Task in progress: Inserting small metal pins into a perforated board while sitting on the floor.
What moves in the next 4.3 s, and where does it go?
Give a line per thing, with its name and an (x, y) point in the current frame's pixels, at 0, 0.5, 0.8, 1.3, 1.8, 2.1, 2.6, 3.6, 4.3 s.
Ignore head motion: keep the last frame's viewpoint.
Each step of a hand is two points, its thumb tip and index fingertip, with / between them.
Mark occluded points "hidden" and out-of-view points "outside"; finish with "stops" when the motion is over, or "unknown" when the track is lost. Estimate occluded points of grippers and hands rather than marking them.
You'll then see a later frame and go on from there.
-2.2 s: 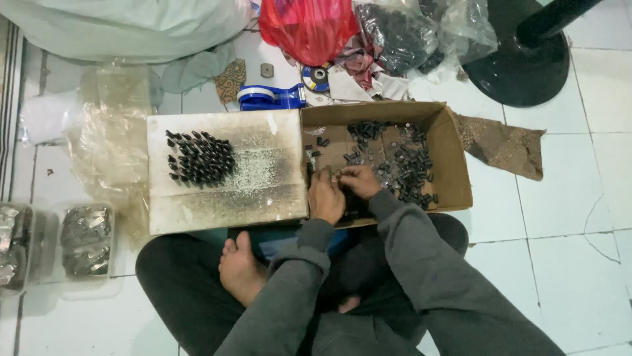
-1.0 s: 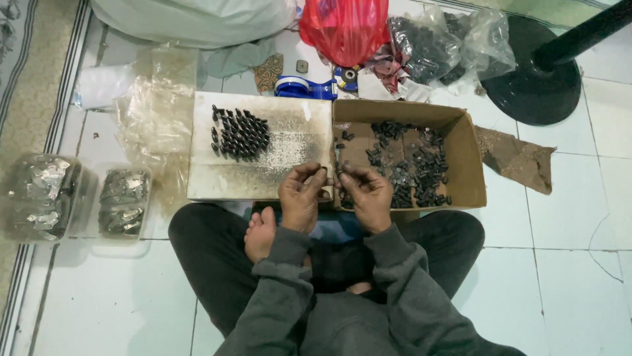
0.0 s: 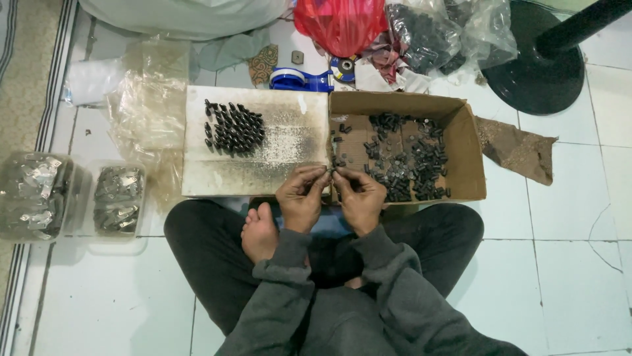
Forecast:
small dark metal pin: (331, 170) (337, 173) (334, 168) (333, 170) (332, 176) (331, 174) (305, 174) (262, 167) hidden
left hand: (325, 174)/(323, 170) (331, 175)/(329, 169) (329, 172)/(328, 167) (329, 177)/(326, 169) (329, 182)/(326, 177) (327, 179)/(325, 174) (296, 179)/(290, 176) (259, 172)/(257, 180) (276, 202)/(263, 208)
right hand: (338, 174)/(339, 170) (344, 177)/(342, 171) (340, 173)/(342, 167) (342, 172)/(341, 169) (338, 177)/(335, 173) (334, 180)/(335, 173) (310, 176)/(310, 172) (267, 167)/(274, 166) (358, 155)/(359, 153)

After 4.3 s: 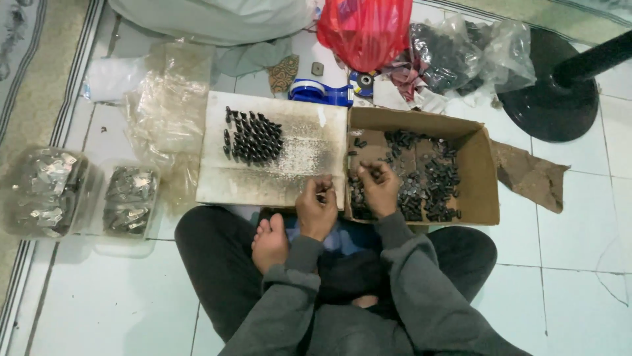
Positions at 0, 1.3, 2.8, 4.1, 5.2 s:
small dark metal pin: hidden (381, 165) (333, 185) (272, 177) (273, 176)
left hand: (282, 213)/(268, 218) (374, 171)/(370, 166) (330, 190)/(324, 183) (268, 185)/(260, 184) (269, 187)/(261, 186)
right hand: (363, 169)/(364, 166) (388, 166)/(389, 165) (340, 192)/(340, 183) (280, 183)/(285, 174) (279, 188)/(284, 180)

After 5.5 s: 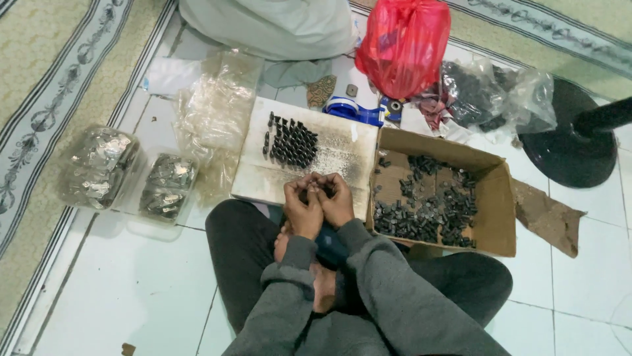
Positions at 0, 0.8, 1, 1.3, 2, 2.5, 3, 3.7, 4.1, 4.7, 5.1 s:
small dark metal pin: hidden hidden hidden hidden hidden hidden (409, 196) (407, 201) (399, 199) (389, 206) (376, 204)
left hand: (310, 187)/(304, 187) (393, 225)/(387, 206) (389, 221)/(385, 220) (388, 218)/(387, 210) (385, 211)/(382, 201) (405, 213)/(400, 206) (411, 195)/(405, 191) (399, 204)/(393, 197) (393, 206)/(386, 199) (391, 211)/(383, 202) (367, 207)/(365, 200)
right hand: (316, 190)/(321, 184) (424, 221)/(422, 217) (423, 211)/(422, 207) (415, 205)/(415, 202) (407, 205)/(405, 199) (400, 208)/(401, 205) (411, 199)/(409, 196) (417, 207)/(419, 201) (407, 205)/(409, 202) (393, 215)/(393, 211) (383, 210)/(380, 203)

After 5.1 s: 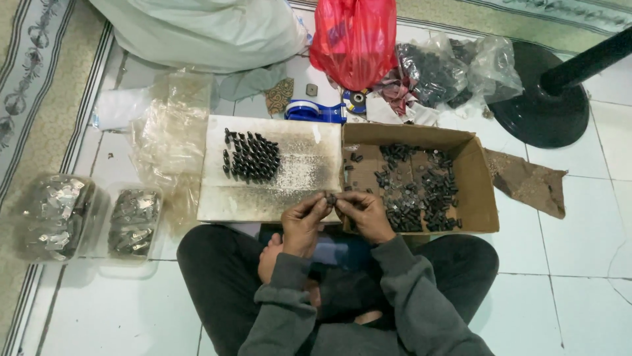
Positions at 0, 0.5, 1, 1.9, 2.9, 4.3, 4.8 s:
small dark metal pin: (331, 199) (323, 199) (297, 182) (280, 159) hidden hidden hidden
left hand: (322, 203)/(319, 196) (318, 204)/(315, 197) (295, 199)/(284, 184) (296, 185)/(283, 173) (323, 186)/(319, 181) (359, 186)/(356, 177) (375, 171)/(373, 166)
right hand: (339, 203)/(335, 197) (329, 205)/(329, 201) (303, 184)/(300, 181) (294, 165)/(286, 140) (351, 164)/(351, 153) (395, 178)/(400, 183) (383, 184)/(385, 180)

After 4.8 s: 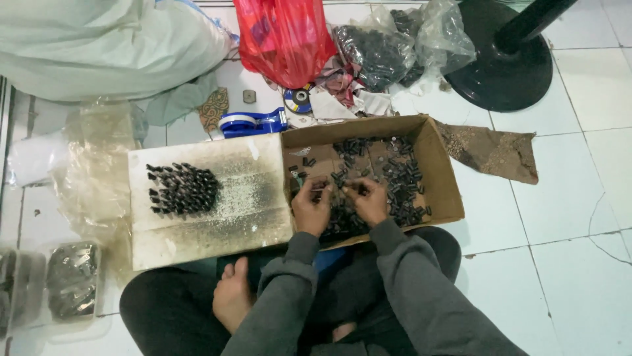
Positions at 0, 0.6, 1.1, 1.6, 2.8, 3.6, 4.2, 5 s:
small dark metal pin: (345, 187) (316, 206) (304, 213) (303, 221) (271, 218) (225, 207) hidden hidden
left hand: (326, 185)/(324, 179) (298, 213)/(298, 208) (298, 222)/(291, 215) (298, 228)/(294, 221) (266, 223)/(254, 222) (236, 236)/(232, 235) (261, 236)/(256, 236) (338, 214)/(329, 197)
right hand: (346, 189)/(348, 184) (321, 211)/(325, 204) (314, 216)/(316, 210) (314, 223)/(308, 221) (276, 219)/(277, 216) (236, 214)/(235, 188) (269, 208)/(266, 188) (363, 163)/(361, 158)

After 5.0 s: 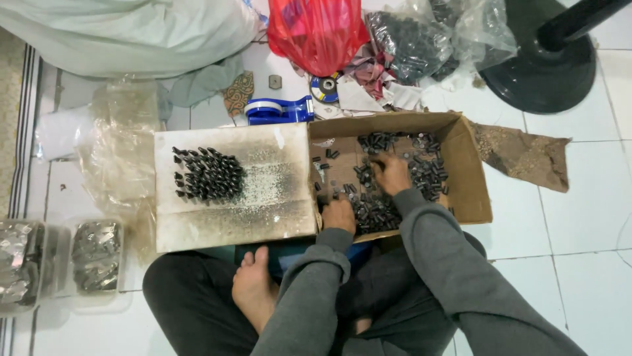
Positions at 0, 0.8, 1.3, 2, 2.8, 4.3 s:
small dark metal pin: hidden hidden hidden hidden (366, 173) (307, 220)
left hand: (345, 214)/(337, 196) (334, 172)/(330, 152) (336, 182)/(333, 179) (352, 209)/(353, 199) (352, 195)/(347, 192) (303, 226)/(296, 220)
right hand: (374, 164)/(373, 158) (363, 155)/(367, 152) (369, 166)/(371, 157) (364, 156)/(369, 151) (369, 175)/(369, 172) (316, 224)/(311, 223)

